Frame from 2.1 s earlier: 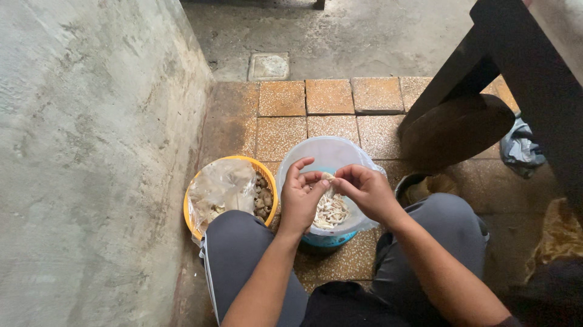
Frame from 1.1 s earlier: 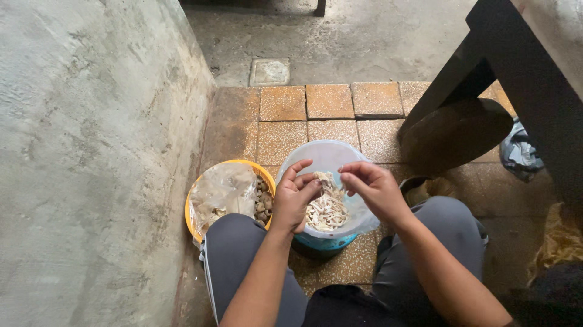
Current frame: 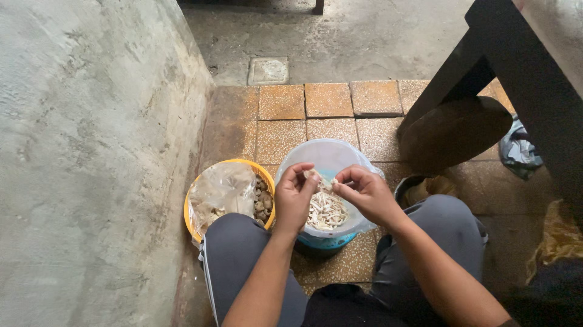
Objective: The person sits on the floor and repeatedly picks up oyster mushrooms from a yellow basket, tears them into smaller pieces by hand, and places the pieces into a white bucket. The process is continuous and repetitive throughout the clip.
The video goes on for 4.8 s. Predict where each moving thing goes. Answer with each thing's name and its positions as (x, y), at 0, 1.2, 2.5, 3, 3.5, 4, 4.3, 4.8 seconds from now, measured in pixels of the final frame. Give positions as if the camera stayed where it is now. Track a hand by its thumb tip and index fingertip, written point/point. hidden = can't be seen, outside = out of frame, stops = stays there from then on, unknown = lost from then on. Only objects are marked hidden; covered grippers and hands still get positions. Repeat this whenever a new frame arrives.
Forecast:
small pale oyster mushroom piece: (316, 177) (332, 181) (328, 182) (334, 179) (323, 176) (321, 175) (333, 183) (307, 193)
left hand: (319, 177)/(316, 166) (331, 188)/(329, 169) (330, 186)/(321, 162) (332, 185)/(331, 176) (324, 179)/(322, 172) (321, 178)/(319, 170) (330, 183)/(332, 179) (319, 187)/(322, 178)
right hand: (335, 187)/(336, 184) (339, 184)/(340, 183) (338, 188)/(339, 182) (340, 185)/(339, 179) (353, 174)/(353, 169) (347, 176)/(347, 172) (338, 186)/(338, 183) (341, 179)/(345, 178)

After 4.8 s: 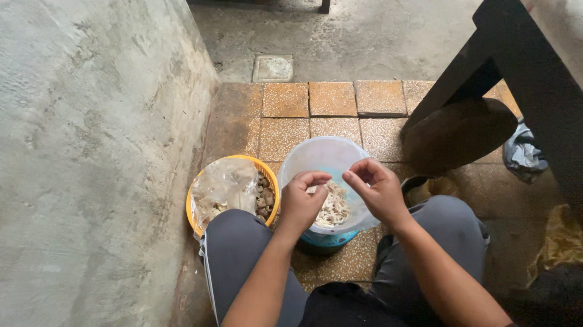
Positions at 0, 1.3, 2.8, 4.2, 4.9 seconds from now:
beige oyster mushroom chunk: hidden hidden (276, 167) (329, 179) (331, 175)
left hand: (325, 183)/(328, 175) (243, 194)/(222, 188) (264, 169)/(267, 149) (325, 182)/(325, 170) (325, 180)/(328, 169)
right hand: (347, 176)/(351, 176) (340, 185)/(340, 179) (343, 185)/(338, 181) (344, 185)/(339, 173) (342, 188)/(343, 180)

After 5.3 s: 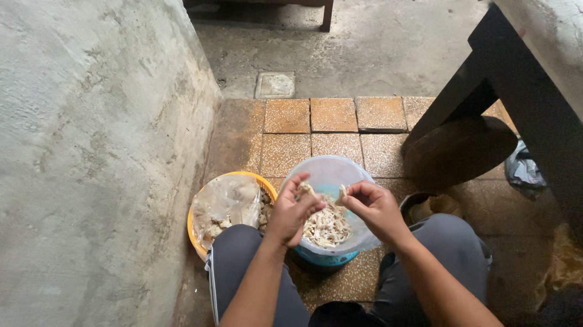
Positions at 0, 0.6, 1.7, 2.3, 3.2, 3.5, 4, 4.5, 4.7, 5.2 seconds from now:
beige oyster mushroom chunk: (306, 190) (311, 194) (321, 204) (320, 200) (320, 194) (333, 197) (332, 201) (322, 200) (329, 197) (328, 201)
left hand: (315, 193)/(310, 176) (321, 194)/(323, 190) (332, 202)/(332, 199) (323, 211)/(322, 197) (324, 197)/(321, 185) (332, 204)/(329, 189) (333, 205)/(336, 196) (315, 190)/(318, 190) (322, 194)/(326, 192) (328, 200)/(331, 189)
right hand: (346, 200)/(345, 198) (341, 203)/(341, 203) (341, 203)/(340, 197) (342, 199)/(356, 206) (337, 203)/(342, 202) (340, 203)/(339, 200) (339, 202)/(340, 202) (339, 203)/(340, 200) (337, 207)/(333, 197) (337, 203)/(338, 188)

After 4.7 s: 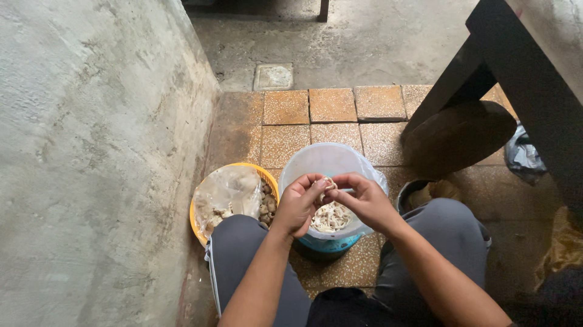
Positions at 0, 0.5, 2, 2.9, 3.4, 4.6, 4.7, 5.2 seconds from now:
left hand: (320, 183)/(324, 181) (326, 188)/(329, 178) (322, 187)/(318, 169) (328, 193)/(326, 172) (326, 190)/(318, 169) (313, 185)/(318, 176) (299, 180)/(303, 170) (187, 240)/(188, 237)

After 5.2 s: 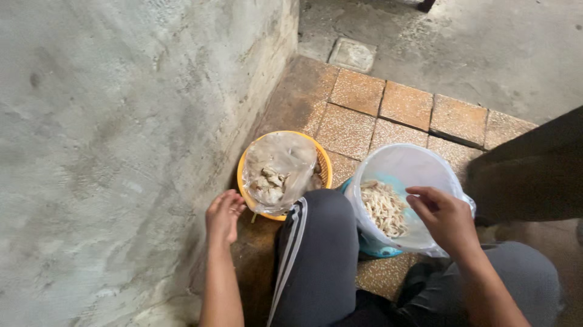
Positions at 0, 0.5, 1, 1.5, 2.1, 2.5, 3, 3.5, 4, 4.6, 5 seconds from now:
large white oyster mushroom clump: hidden (277, 179) (275, 183) (265, 188) (411, 177) (387, 183) (394, 184) (397, 183) (387, 181) (391, 183) (402, 188)
left hand: (231, 194)/(232, 192) (287, 181)/(268, 168) (278, 184)/(272, 176) (271, 196)/(261, 183) (402, 173)/(411, 150) (398, 186)/(393, 173) (409, 190)/(405, 181) (405, 190)/(405, 179) (399, 185)/(399, 181) (407, 187)/(400, 177) (405, 183)/(409, 178)
right hand: (412, 200)/(412, 190) (414, 195)/(413, 183) (420, 194)/(419, 183) (418, 202)/(416, 191) (426, 181)/(421, 164) (434, 182)/(432, 174) (419, 197)/(414, 180) (418, 197)/(420, 182) (426, 196)/(423, 186) (433, 201)/(431, 192) (416, 200)/(415, 193)

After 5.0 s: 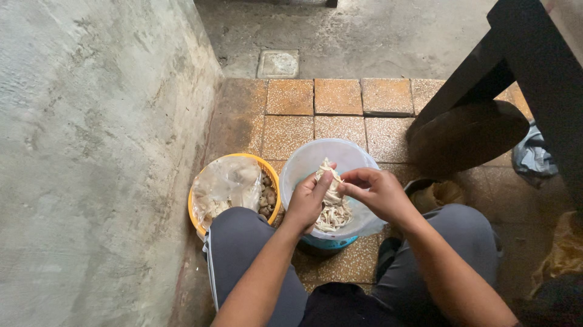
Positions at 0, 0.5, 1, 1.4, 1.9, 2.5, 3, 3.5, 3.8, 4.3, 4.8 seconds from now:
large white oyster mushroom clump: (329, 180) (334, 180) (318, 181) (325, 180) (320, 183) (315, 178) (326, 185) (315, 177) (319, 183) (313, 181) (317, 186)
left hand: (329, 175)/(337, 168) (342, 192)/(342, 170) (334, 188)/(332, 167) (328, 179)/(332, 173) (329, 181)/(328, 179) (326, 178)/(325, 174) (336, 195)/(330, 163) (318, 178)/(317, 161) (331, 184)/(331, 177) (324, 180)/(327, 178) (330, 186)/(331, 185)
right hand: (341, 189)/(341, 181) (347, 184)/(342, 178) (352, 178)/(353, 173) (350, 171)/(343, 171) (343, 185)/(348, 189) (350, 184)/(351, 178) (340, 195)/(342, 182) (351, 177)/(345, 180) (348, 184)/(342, 177) (347, 184)/(347, 185) (345, 184)/(347, 189)

